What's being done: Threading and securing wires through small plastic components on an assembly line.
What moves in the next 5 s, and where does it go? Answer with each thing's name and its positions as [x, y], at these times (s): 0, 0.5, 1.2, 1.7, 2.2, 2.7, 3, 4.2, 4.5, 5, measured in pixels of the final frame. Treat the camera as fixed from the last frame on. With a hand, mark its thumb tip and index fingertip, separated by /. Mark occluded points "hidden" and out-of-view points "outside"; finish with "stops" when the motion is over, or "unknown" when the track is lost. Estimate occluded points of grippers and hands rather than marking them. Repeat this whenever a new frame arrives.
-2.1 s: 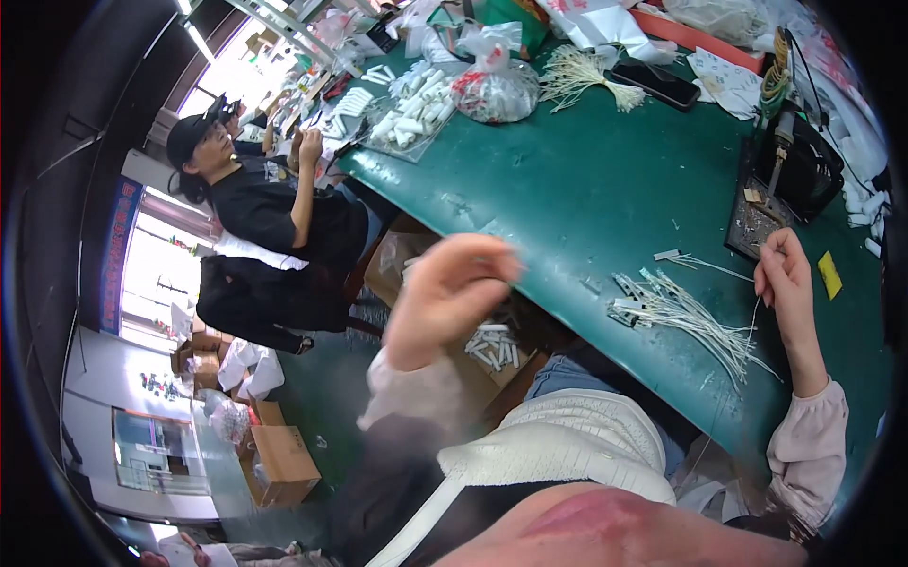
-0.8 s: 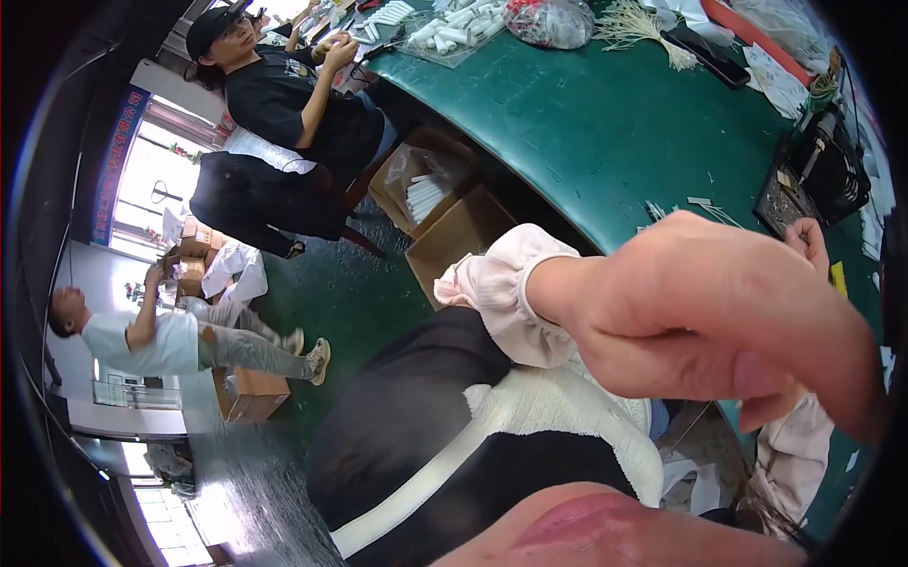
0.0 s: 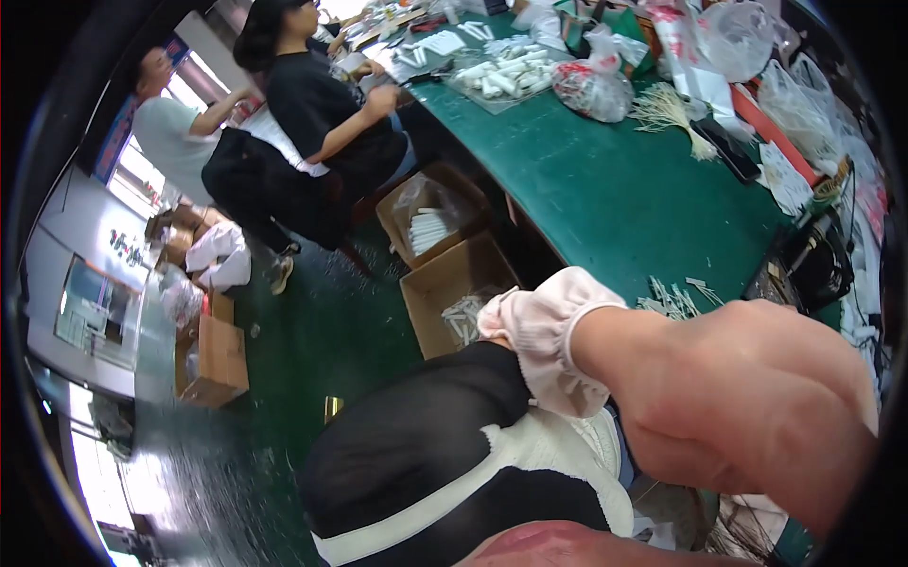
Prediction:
thin solder wire: hidden hidden hidden hidden [747, 358] [748, 360] [746, 360] [742, 372] [739, 373] [754, 494]
left hand: [715, 464]/[712, 462] [728, 562]/[775, 553] [756, 505]/[777, 526] [742, 448]/[818, 449] unknown
right hand: [753, 290]/[757, 296] [769, 305]/[771, 312] [766, 306]/[766, 310] [764, 298]/[763, 302] [763, 304]/[762, 310] [767, 302]/[765, 308] [766, 303]/[764, 308] [762, 313]/[761, 318] [764, 316]/[760, 321] [833, 425]/[836, 432]

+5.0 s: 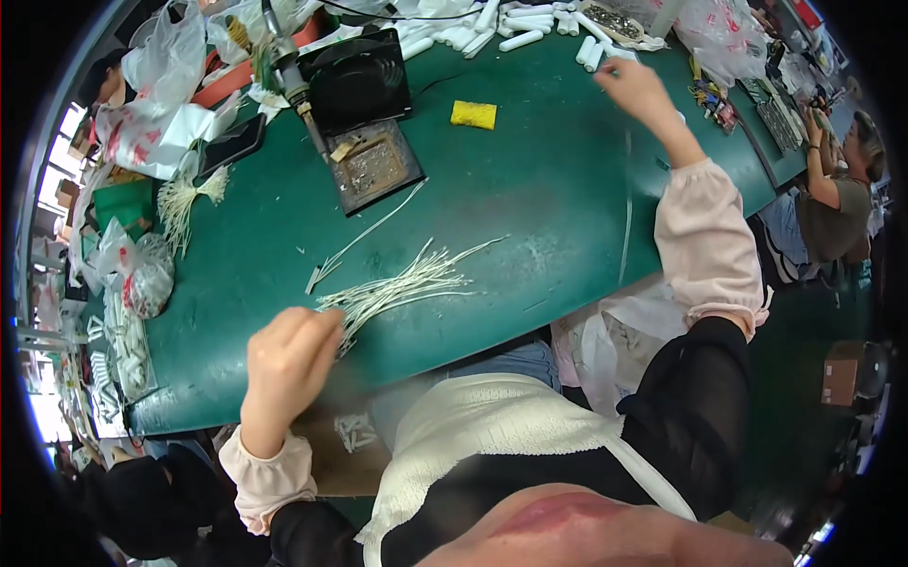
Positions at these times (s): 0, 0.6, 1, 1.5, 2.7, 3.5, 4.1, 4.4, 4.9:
small circuit board with white wires: [352, 244] [352, 244] [352, 244] [352, 244] [353, 241] [378, 226] [377, 239] [365, 234] [358, 223]
thin solder wire: [629, 198] [631, 158] [632, 133] [632, 104] [646, 109] [464, 203] [475, 189] [471, 189] [464, 185]
left hand: [334, 331]/[335, 318] [249, 277]/[253, 271] [244, 282]/[248, 276] [242, 281]/[247, 276] [321, 281]/[319, 269] [363, 220]/[364, 211] [383, 201]/[387, 201] [372, 194]/[377, 196] [367, 180]/[364, 191]
right hand: [595, 78]/[605, 73] [578, 36]/[588, 30] [570, 5]/[572, 4] [566, 31]/[576, 28] [598, 2]/[612, 0] [398, 207]/[393, 192] [410, 217]/[395, 195] [415, 214]/[395, 194] [410, 147]/[415, 145]

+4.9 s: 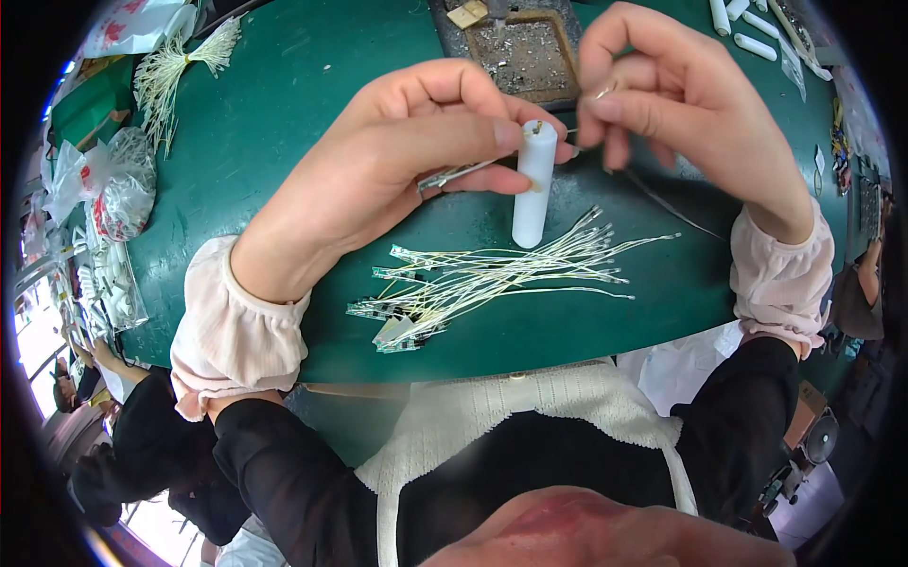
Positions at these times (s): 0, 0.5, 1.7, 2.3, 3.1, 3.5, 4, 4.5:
white plastic tube: [533, 184] [508, 151] [511, 105] [522, 113] [522, 177] [520, 175] [520, 170] [518, 165]
small circuit board with white wires: [461, 173] [454, 123] [441, 89] [449, 95] [501, 125] [498, 105] [506, 98] [505, 92]
thin solder wire: [653, 196] hidden [606, 184] [621, 184] [628, 200] [623, 191] stops
left hand: [510, 123]/[500, 139] [476, 71]/[485, 86] [458, 31]/[463, 29] [464, 34]/[472, 37] [460, 119]/[468, 98] [444, 145]/[483, 116] [451, 130]/[471, 107] [462, 101]/[484, 80]
right hand: [588, 86]/[591, 83] [493, 410]/[462, 407] [539, 44]/[561, 46] [549, 48]/[567, 46] [544, 150]/[528, 104] [531, 131]/[524, 104] [530, 118]/[528, 102] [526, 112]/[526, 98]

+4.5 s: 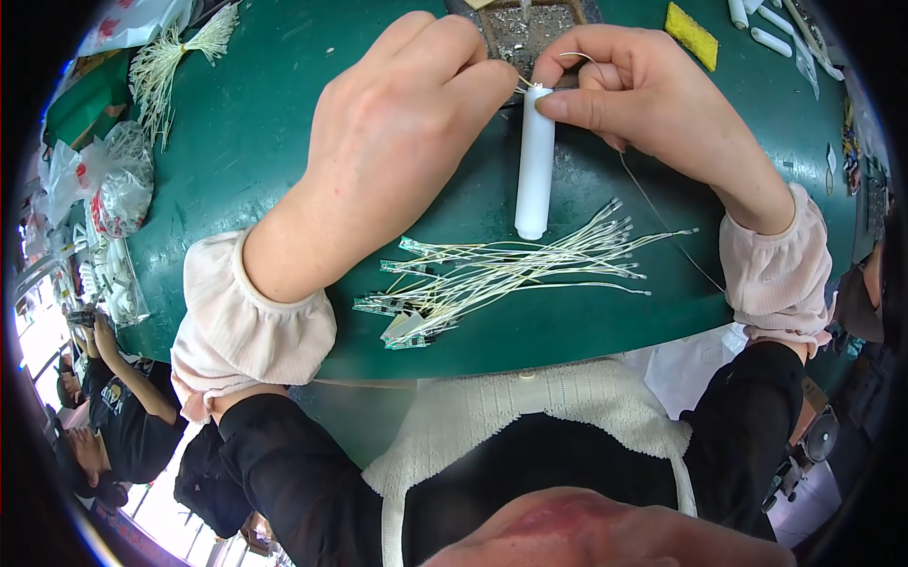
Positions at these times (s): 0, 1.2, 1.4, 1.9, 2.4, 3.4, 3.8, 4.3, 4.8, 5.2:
white plastic tube: [535, 162] [546, 190] [542, 197] [545, 209] [528, 155] [519, 117] [518, 127] [504, 265] [513, 137] [515, 123]
small circuit board with white wires: [521, 84] [497, 195] [498, 199] [491, 206] [476, 141] [470, 95] [474, 103] [480, 269] [478, 104] [473, 98]
thin solder wire: [641, 191] [655, 224] [657, 230] [660, 232] [643, 201] [645, 172] [649, 186] [702, 268] [662, 171] [647, 181]
left hand: [480, 94]/[504, 73] [513, 149]/[511, 150] [527, 156]/[521, 155] [528, 159]/[510, 163] [492, 67]/[497, 97] [477, 26]/[482, 56] [484, 39]/[490, 68] [518, 235]/[507, 219] [494, 37]/[503, 67] [483, 27]/[496, 54]
right hand: [545, 107]/[545, 92] [577, 184]/[548, 125] [566, 188]/[551, 124] [575, 191]/[555, 140] [577, 43]/[582, 60] [570, 40]/[569, 43] [576, 53]/[578, 54] [579, 175]/[565, 168] [593, 29]/[599, 38] [573, 56]/[577, 59]

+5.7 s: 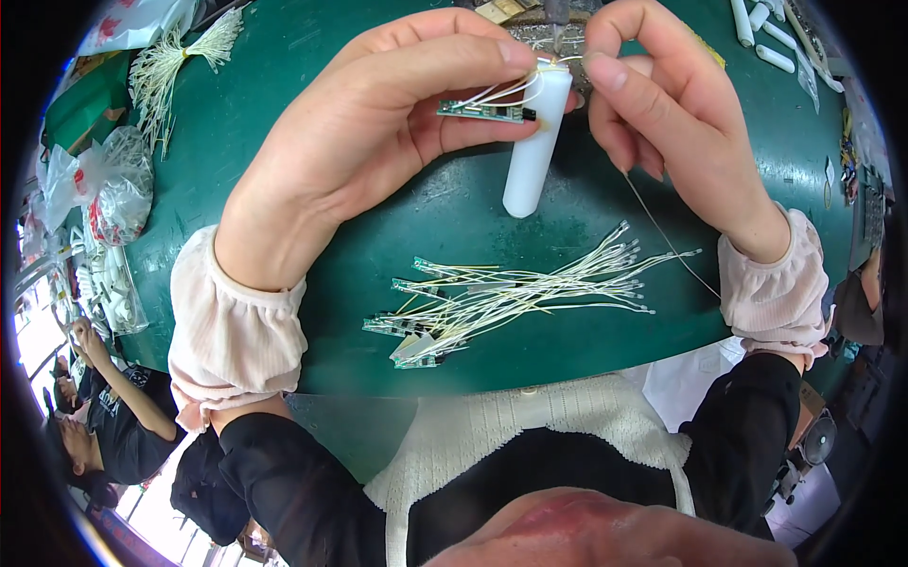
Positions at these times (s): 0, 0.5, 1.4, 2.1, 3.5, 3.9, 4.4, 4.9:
white plastic tube: [536, 139] [538, 133] [544, 164] [305, 462] hidden hidden hidden hidden
small circuit board with white wires: [490, 106] [485, 98] [491, 144] [319, 400] hidden hidden hidden hidden
white plastic tube: [742, 21] [742, 21] [742, 21] [742, 21] [583, 223] [571, 216] [563, 202] [547, 156]
small circuit board with white wires: hidden hidden hidden hidden [533, 255] [522, 223] [514, 207] [489, 148]
thin solder wire: [647, 210] [643, 206] [658, 214] [749, 153] [685, 296] [673, 299] [686, 284] [656, 234]
left hand: [475, 32]/[497, 57] [485, 22]/[506, 42] [512, 71]/[527, 95] [298, 467]/[297, 457] [503, 244]/[515, 228] [529, 200]/[526, 178] [537, 160]/[532, 166] [500, 85]/[503, 100]
right hand: [591, 63]/[594, 64] [587, 58]/[591, 56] [607, 74]/[598, 80] [728, 39]/[750, 51] [576, 225]/[572, 187] [570, 225]/[562, 168] [575, 206]/[542, 134] [595, 109]/[596, 106]

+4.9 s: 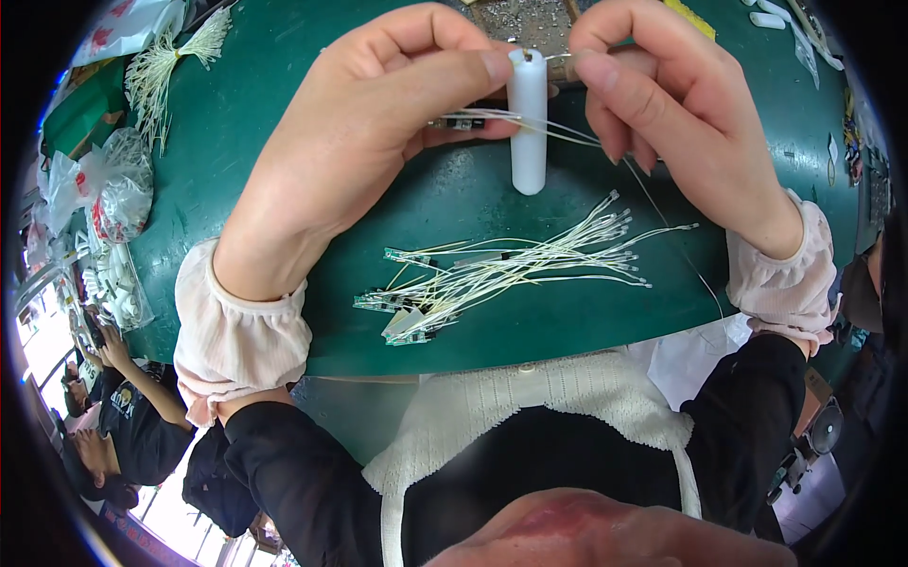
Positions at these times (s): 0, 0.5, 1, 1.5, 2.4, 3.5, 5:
white plastic tube: [528, 122] [524, 93] [523, 86] [526, 118] [529, 135] [537, 136] [531, 107]
small circuit board with white wires: [471, 119] [451, 89] [438, 76] [458, 96] [494, 136] [483, 137] [473, 103]
thin solder wire: [651, 200] [633, 195] [623, 181] [628, 194] [634, 212] [632, 213] [664, 185]
left hand: [478, 56]/[483, 70] [461, 25]/[463, 36] [457, 31]/[460, 39] unknown
right hand: [576, 71]/[578, 70] [551, 37]/[559, 36] [546, 27]/[552, 22] [540, 106]/[536, 45] [530, 135]/[521, 70] [555, 141]/[514, 74] [592, 19]/[604, 15]

